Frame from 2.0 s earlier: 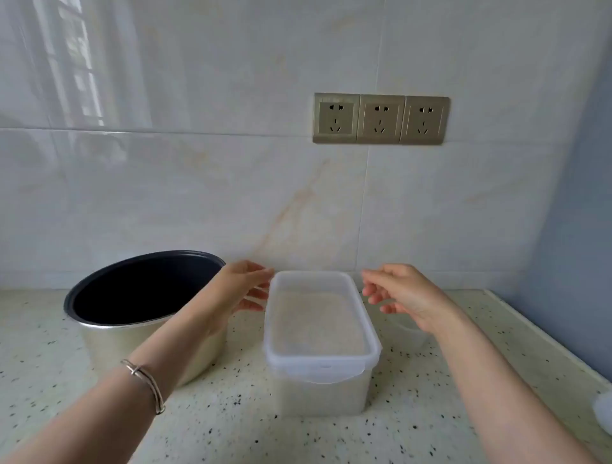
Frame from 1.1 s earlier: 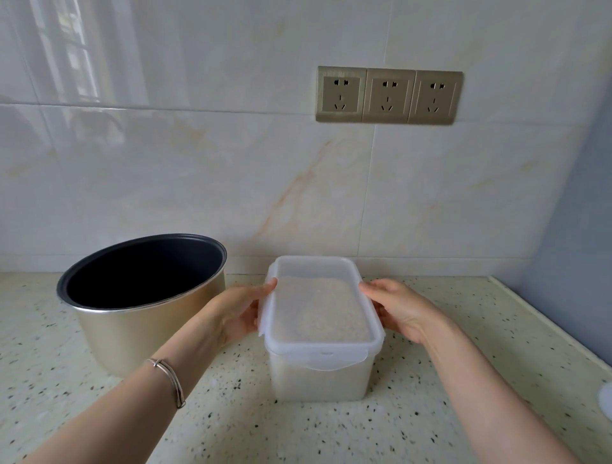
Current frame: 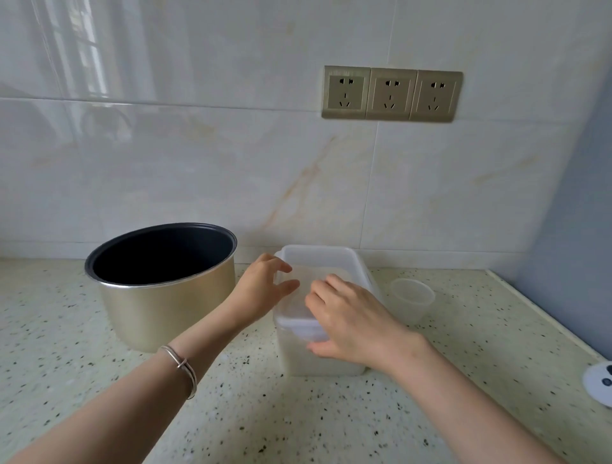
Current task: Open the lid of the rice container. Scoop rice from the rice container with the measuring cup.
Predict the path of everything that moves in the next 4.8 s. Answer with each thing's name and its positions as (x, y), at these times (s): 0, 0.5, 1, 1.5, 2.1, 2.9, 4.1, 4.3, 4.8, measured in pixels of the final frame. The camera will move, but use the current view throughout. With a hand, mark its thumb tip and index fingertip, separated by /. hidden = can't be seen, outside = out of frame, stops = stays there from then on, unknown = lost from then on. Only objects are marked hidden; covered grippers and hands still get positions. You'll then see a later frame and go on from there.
translucent plastic container lid: (325, 283) (327, 283) (322, 285) (324, 285) (323, 285) (325, 246) (308, 206) stops
clear plastic measuring cup: (410, 300) (410, 300) (410, 300) (410, 300) (406, 287) (402, 263) (313, 291) (309, 287) (318, 276)
left hand: (297, 277)/(291, 264) (296, 278)/(290, 264) (322, 287)/(317, 280) (333, 356)/(359, 294) (340, 348)/(357, 295) (342, 257)/(347, 228) (316, 220)/(329, 206) stops
right hand: (314, 355)/(324, 321) (342, 358)/(328, 333) (310, 329)/(309, 309) (388, 301)/(427, 260) (398, 292)/(397, 294) (382, 274)/(414, 247) (302, 278)/(300, 284) (317, 273)/(331, 286) (335, 263)/(339, 275)

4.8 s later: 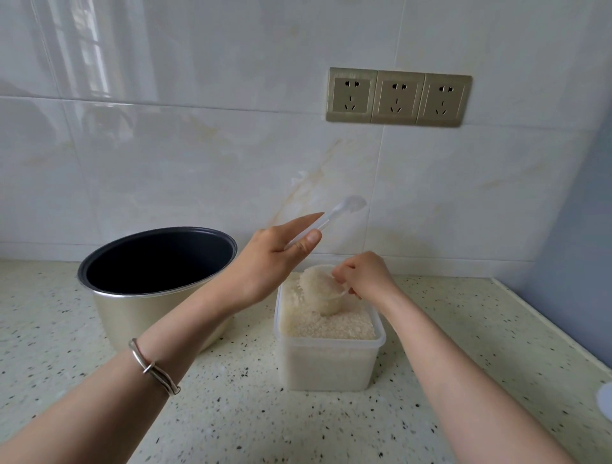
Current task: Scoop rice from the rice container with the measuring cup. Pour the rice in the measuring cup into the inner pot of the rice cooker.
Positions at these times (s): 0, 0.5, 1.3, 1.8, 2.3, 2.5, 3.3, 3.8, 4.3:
translucent plastic container lid: (312, 212) (311, 212) (311, 213) (311, 213) (317, 220) (326, 247) (324, 298) stops
clear plastic measuring cup: (322, 290) (326, 288) (330, 282) (349, 269) (400, 262) (415, 262) (401, 245) (337, 237) (199, 217)
left hand: (321, 229)/(334, 214) (319, 227)/(333, 216) (318, 229)/(334, 217) (319, 229)/(334, 216) (331, 240)/(338, 220) (343, 263)/(344, 233) (347, 354)/(358, 308) (330, 283)/(307, 249) (236, 242)/(217, 217)
right hand: (338, 272)/(342, 284) (339, 263)/(338, 280) (342, 259)/(344, 278) (366, 248)/(364, 264) (419, 245)/(417, 256) (436, 248)/(434, 257) (423, 231)/(419, 239) (361, 221)/(359, 226) (242, 204)/(238, 212)

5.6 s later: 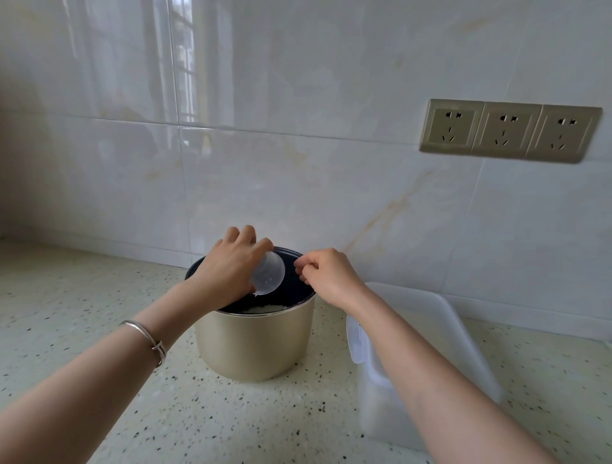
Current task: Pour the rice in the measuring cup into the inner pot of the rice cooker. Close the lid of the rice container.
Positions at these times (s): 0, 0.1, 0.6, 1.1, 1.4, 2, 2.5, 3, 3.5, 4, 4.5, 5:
clear plastic measuring cup: (265, 272) (266, 271) (266, 264) (267, 259) (264, 253) (325, 240) (516, 280) (525, 362) (521, 374) (538, 378) stops
left hand: (248, 274)/(266, 242) (258, 281)/(267, 243) (277, 276)/(249, 243) (276, 271)/(251, 238) (274, 250)/(254, 243) (306, 229)/(331, 246) (406, 293)/(391, 276) (401, 325)/(379, 286) (403, 326)/(378, 286) (404, 326)/(387, 303) (396, 326)/(388, 302) (433, 424)/(404, 322)
right hand: (312, 265)/(295, 263) (311, 266)/(292, 263) (302, 266)/(280, 264) (310, 264)/(284, 255) (313, 262)/(294, 251) (313, 240)/(336, 209) (483, 277)/(522, 253) (497, 356)/(534, 330) (493, 367)/(534, 341) (450, 302)/(448, 297) (444, 305)/(443, 300) (434, 309)/(443, 296)

